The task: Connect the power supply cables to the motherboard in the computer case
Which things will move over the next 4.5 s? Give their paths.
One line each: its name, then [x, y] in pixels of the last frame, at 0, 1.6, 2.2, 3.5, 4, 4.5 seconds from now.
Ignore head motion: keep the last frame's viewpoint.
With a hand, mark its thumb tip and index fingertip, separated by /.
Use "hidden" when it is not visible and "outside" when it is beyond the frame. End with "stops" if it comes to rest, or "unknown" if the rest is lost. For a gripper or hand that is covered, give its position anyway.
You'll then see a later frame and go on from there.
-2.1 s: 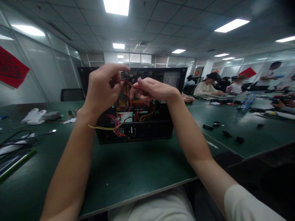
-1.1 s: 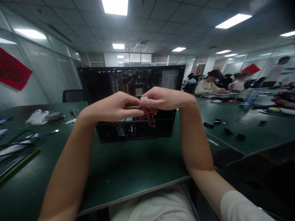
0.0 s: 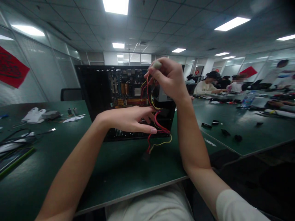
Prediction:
multicolored power supply cable bundle: [153, 106] [130, 90] [135, 107] [137, 115] [139, 114] [139, 111]
left hand: [158, 131]/[158, 121] [128, 90]/[129, 95] unknown
right hand: [147, 68]/[148, 72] [133, 90]/[129, 87] [134, 103]/[132, 103] unknown

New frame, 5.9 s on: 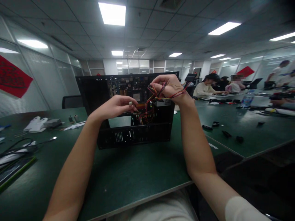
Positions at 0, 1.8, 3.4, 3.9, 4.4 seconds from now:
multicolored power supply cable bundle: [149, 106] [138, 100] [135, 116] [135, 118] [133, 119]
right hand: [148, 84]/[150, 88] [134, 82]/[133, 87] [143, 123]/[142, 121] [147, 125]/[146, 125] [133, 122]/[139, 123]

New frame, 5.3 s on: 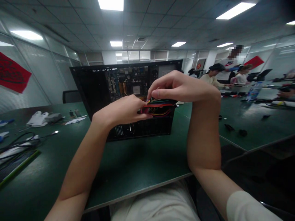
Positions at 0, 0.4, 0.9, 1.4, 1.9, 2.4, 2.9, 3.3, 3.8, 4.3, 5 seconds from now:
multicolored power supply cable bundle: [158, 107] [153, 113] [144, 108] [146, 109] [142, 103] [147, 103] [146, 104] [145, 106] [144, 104] [142, 101] [143, 101]
left hand: [148, 117]/[145, 116] [150, 119]/[147, 119] [144, 115]/[141, 116] [146, 119]/[141, 117] [148, 100]/[140, 102] [148, 106]/[147, 105] [143, 106]/[144, 104] [144, 112]/[148, 109] [134, 96]/[137, 97] [133, 104]/[135, 101] [133, 101]/[138, 99]
right hand: [148, 98]/[148, 100] [144, 107]/[143, 111] [150, 122]/[136, 109] [142, 101]/[134, 103] [139, 93]/[139, 94] [136, 89]/[134, 91] [134, 94]/[132, 96] [134, 98]/[133, 100] [138, 98]/[134, 100] [136, 87]/[132, 89] [139, 84]/[136, 85]

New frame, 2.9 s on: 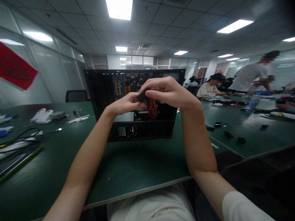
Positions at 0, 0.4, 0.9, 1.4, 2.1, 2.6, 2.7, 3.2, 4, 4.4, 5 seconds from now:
multicolored power supply cable bundle: [152, 106] [151, 108] [150, 106] [148, 104] [149, 103] [147, 105] [147, 105] [144, 103] [140, 105] [141, 108] [135, 110]
left hand: [149, 108]/[149, 107] [149, 113]/[152, 111] [140, 99]/[142, 99] [140, 106]/[141, 103] [139, 103]/[144, 101] [142, 102]/[142, 100] [142, 99]/[141, 99] [138, 92]/[138, 88] [135, 97]/[137, 91] [138, 101]/[139, 96] [133, 101]/[132, 97]
right hand: [143, 96]/[140, 98] [143, 99]/[140, 102] [147, 100]/[142, 102] [144, 90]/[140, 92] [147, 87]/[143, 89] [141, 88]/[140, 94] [141, 88]/[140, 93] [142, 87]/[142, 92] [138, 93]/[139, 96] [139, 95]/[139, 99] [136, 101]/[132, 102]

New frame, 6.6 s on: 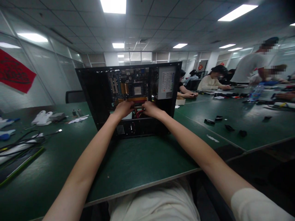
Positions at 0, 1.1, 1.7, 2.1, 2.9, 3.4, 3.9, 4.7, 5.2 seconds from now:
left hand: [133, 109]/[134, 107] [134, 109]/[135, 109] [135, 108]/[135, 109] [134, 108]/[135, 107] [134, 108]/[133, 108] [136, 109]/[134, 112] [137, 110]/[134, 115] stops
right hand: [144, 111]/[143, 110] [143, 111]/[142, 110] [143, 112]/[142, 111] [143, 113]/[142, 112] [140, 107]/[139, 107] stops

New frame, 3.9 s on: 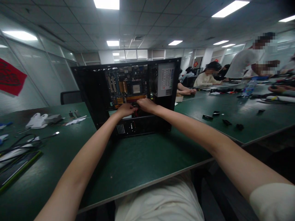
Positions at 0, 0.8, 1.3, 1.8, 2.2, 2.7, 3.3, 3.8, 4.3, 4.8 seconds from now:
left hand: [136, 109]/[133, 115] [135, 109]/[132, 115] [135, 108]/[133, 114] [135, 106]/[133, 108] stops

